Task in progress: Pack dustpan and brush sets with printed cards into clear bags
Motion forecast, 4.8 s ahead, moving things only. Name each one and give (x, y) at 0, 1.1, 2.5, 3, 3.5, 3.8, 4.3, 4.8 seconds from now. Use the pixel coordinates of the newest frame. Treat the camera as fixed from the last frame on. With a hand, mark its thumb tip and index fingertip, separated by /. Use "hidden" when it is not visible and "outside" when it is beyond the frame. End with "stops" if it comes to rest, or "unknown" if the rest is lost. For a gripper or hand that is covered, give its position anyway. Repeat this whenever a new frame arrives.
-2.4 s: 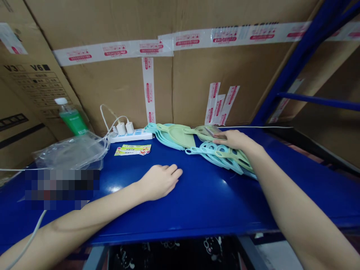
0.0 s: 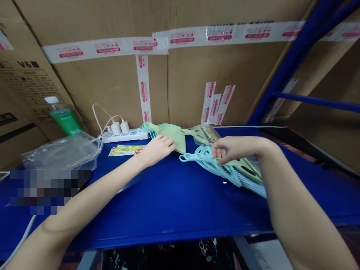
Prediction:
green plastic dustpan: (172, 138) (159, 178) (162, 183) stops
green brush with gray bristles: (245, 168) (205, 178) (160, 180) (159, 178) (159, 179) (159, 179) stops
left hand: (168, 146)/(169, 149) (154, 202)/(160, 201) (153, 202)/(161, 203) (153, 202)/(161, 202) (154, 201)/(161, 201) (153, 204)/(159, 199) (133, 166)/(136, 173) (138, 171)/(133, 180)
right hand: (218, 164)/(217, 159) (168, 163)/(166, 163) (181, 164)/(172, 152) (194, 163)/(182, 161) (171, 165)/(166, 154) (157, 197)/(152, 163) (159, 199)/(152, 164) (147, 195)/(148, 165)

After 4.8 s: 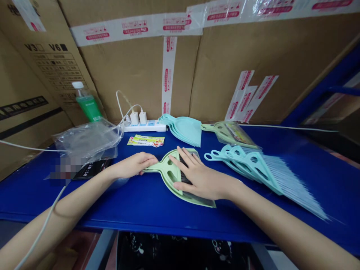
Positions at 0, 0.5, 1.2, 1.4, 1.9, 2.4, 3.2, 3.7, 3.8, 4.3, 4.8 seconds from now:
green plastic dustpan: (183, 176) (184, 177) (184, 176) (184, 176) (184, 176) (185, 176) (184, 180) (176, 182) stops
green brush with gray bristles: (180, 175) (180, 175) (181, 175) (181, 176) (181, 176) (181, 175) (180, 177) (172, 179) stops
left hand: (161, 162)/(154, 170) (161, 162)/(152, 172) (161, 165)/(155, 172) (161, 165)/(156, 172) (162, 164)/(156, 173) (162, 166)/(156, 173) (161, 167)/(155, 176) (152, 168)/(142, 173) (151, 166)/(141, 172) (161, 150)/(162, 151) (162, 152)/(162, 146)
right hand: (170, 187)/(168, 157) (170, 185)/(169, 158) (172, 185)/(169, 158) (172, 183)/(169, 158) (172, 183)/(169, 158) (172, 185)/(168, 159) (190, 156)/(183, 150) (202, 154)/(194, 154) (203, 155)/(195, 153) (189, 156)/(185, 154) (187, 160)/(179, 154)

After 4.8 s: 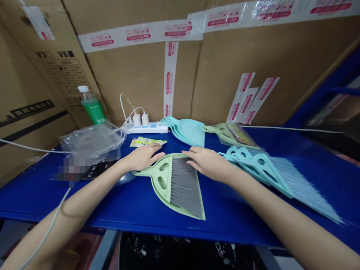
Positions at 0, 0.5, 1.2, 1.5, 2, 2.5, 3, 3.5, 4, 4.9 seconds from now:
green plastic dustpan: (175, 184) (175, 184) (175, 184) (175, 184) (175, 184) (175, 184) (179, 179) stops
green brush with gray bristles: (172, 181) (172, 181) (172, 181) (172, 181) (172, 181) (172, 181) (174, 171) (176, 172) (178, 172) (178, 177)
yellow-green printed card: (151, 142) (152, 143) (182, 162) (185, 172) (189, 181) (190, 181) (191, 178) stops
left hand: (165, 154)/(164, 148) (163, 151)/(163, 150) (174, 192)/(184, 181) (175, 207)/(187, 197) (175, 212)/(192, 206) (177, 212)/(186, 206) (180, 208)/(188, 201) (176, 205)/(186, 198) (180, 203)/(188, 197) (152, 156)/(150, 160)
right hand: (189, 161)/(181, 155) (189, 160)/(180, 155) (188, 152)/(180, 150) (185, 159)/(177, 154) (188, 165)/(180, 158) (186, 165)/(181, 159) (186, 161)/(182, 156) (185, 156)/(180, 153) (187, 155)/(184, 154) (189, 151)/(185, 154)

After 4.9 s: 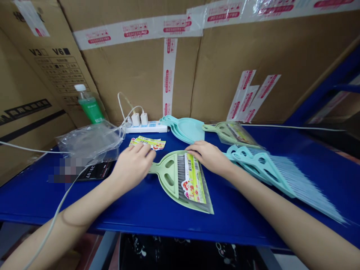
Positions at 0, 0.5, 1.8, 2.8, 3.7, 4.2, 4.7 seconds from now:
green plastic dustpan: (182, 179) (182, 181) (188, 182) (193, 178) (190, 174) (189, 178) (189, 180)
green brush with gray bristles: (178, 177) (178, 178) (185, 179) (189, 174) (187, 170) (185, 173) (186, 176)
yellow-green printed card: (193, 178) (193, 180) (201, 183) (206, 179) (202, 175) (202, 180) (203, 182)
clear plastic bag: hidden (87, 144) (105, 151) (127, 169) (128, 171) (129, 172) (136, 166)
left hand: (151, 156)/(149, 160) (120, 144)/(121, 140) (135, 162)/(139, 169) (152, 167)/(148, 173) (145, 169)/(155, 170) (145, 166)/(146, 172) (147, 162)/(150, 161)
right hand: (188, 150)/(184, 154) (189, 150)/(186, 156) (193, 151)/(190, 157) (201, 152)/(196, 156) (198, 147)/(198, 152) (197, 151)/(194, 155) (196, 149)/(194, 157)

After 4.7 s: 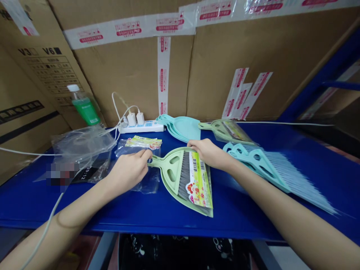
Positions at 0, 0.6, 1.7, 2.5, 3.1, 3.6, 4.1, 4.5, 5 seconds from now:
green plastic dustpan: (185, 178) (183, 179) (178, 182) (177, 177) (178, 181) (182, 181) stops
green brush with gray bristles: (181, 174) (179, 175) (174, 177) (173, 172) (173, 177) (177, 177) stops
yellow-green printed card: (199, 179) (197, 181) (192, 184) (190, 180) (193, 186) (199, 185) stops
clear plastic bag: (132, 167) (132, 171) (131, 170) (134, 169) (134, 169) (134, 168) (133, 166) (133, 166) (137, 172)
left hand: (143, 162)/(146, 160) (146, 163)/(150, 163) (151, 166)/(156, 166) (155, 166)/(159, 166) (155, 167)/(160, 167) (149, 164)/(153, 168) (160, 190)/(154, 193) (161, 190)/(153, 198) (167, 202)/(155, 212)

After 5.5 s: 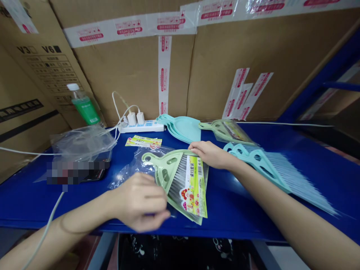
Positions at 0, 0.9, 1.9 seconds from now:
clear plastic bag: (143, 177) (149, 182) (153, 187)
left hand: (168, 207)/(157, 212) (135, 155)/(135, 164) (137, 160)/(142, 160)

